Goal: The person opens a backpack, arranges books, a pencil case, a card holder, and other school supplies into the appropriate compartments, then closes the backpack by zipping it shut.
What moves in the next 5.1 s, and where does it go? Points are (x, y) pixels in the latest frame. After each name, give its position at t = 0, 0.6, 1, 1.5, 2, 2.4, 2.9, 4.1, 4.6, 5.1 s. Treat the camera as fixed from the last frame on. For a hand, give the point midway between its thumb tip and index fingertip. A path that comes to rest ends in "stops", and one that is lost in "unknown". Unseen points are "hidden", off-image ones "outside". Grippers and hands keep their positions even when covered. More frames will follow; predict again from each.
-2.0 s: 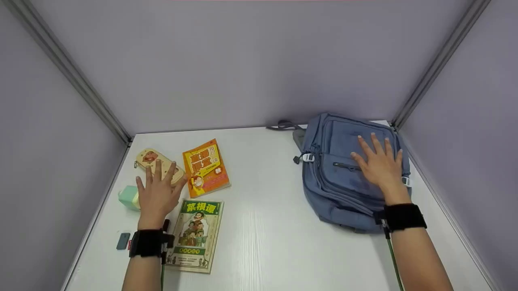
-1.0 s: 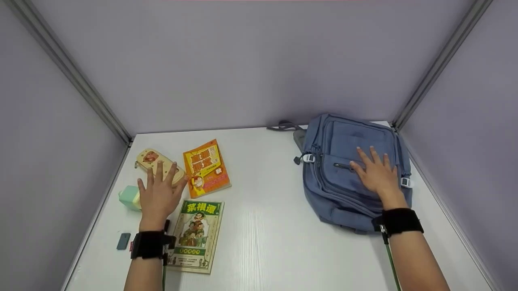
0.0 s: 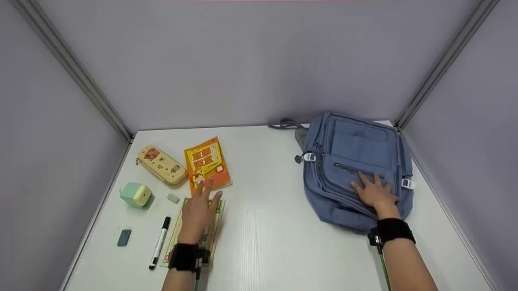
blue backpack: (357, 171) (349, 173) (338, 175) (323, 176) (306, 176) (294, 176) (290, 174) stops
left hand: (215, 186) (274, 203) (298, 204) (286, 212) (276, 222) (270, 226) (241, 188) (235, 172) (235, 177) (238, 186)
right hand: (355, 177) (343, 181) (330, 183) (316, 184) (302, 186) (293, 185) (289, 182) unknown

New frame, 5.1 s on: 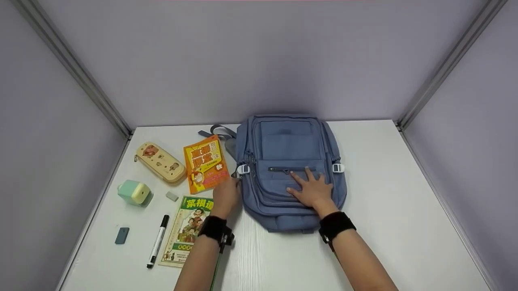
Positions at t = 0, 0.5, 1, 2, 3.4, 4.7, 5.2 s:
left hand: (238, 184) (237, 195) (236, 205) (257, 221) (264, 219) (266, 204) (266, 204)

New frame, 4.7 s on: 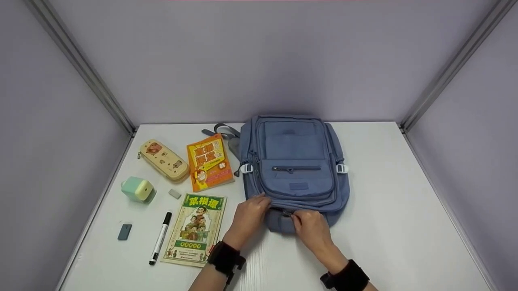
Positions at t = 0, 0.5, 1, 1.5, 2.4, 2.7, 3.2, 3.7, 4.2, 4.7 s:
left hand: (269, 203) (269, 203) (285, 208) (284, 209) (283, 211) (283, 212) (282, 213) (282, 215) (282, 215) (283, 208)
right hand: (292, 218) (312, 219) (311, 218) (319, 219) (353, 205) (356, 197) (352, 182) (351, 172) (349, 167) (326, 172)

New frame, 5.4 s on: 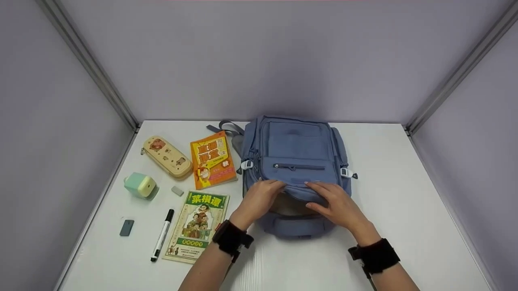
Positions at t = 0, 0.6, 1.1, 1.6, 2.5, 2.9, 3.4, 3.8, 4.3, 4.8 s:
green and cream book: (196, 226) (196, 226) (196, 226) (197, 227) (203, 225) (204, 225) (208, 221) (204, 212) (198, 185) (226, 199)
left hand: (284, 187) (278, 167) (246, 178) (209, 215) (199, 229) (190, 237) (189, 230) (180, 210) (170, 198) (194, 201)
right hand: (306, 196) (318, 174) (323, 156) (325, 138) (323, 141) (322, 142) (322, 143) (321, 143) (321, 141) (318, 139)

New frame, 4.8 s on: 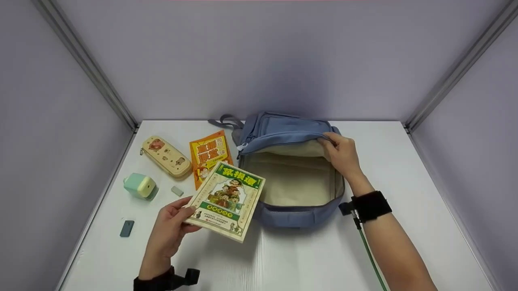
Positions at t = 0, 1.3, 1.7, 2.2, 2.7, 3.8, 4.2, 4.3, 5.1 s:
green and cream book: (226, 200) (283, 168) (284, 170) (282, 173) (285, 169) (289, 164) stops
left hand: (194, 202) (257, 173) (262, 175) (260, 185) (262, 181) (269, 186) stops
right hand: (319, 138) (319, 130) (321, 128) (320, 130) (318, 132) (320, 128) stops

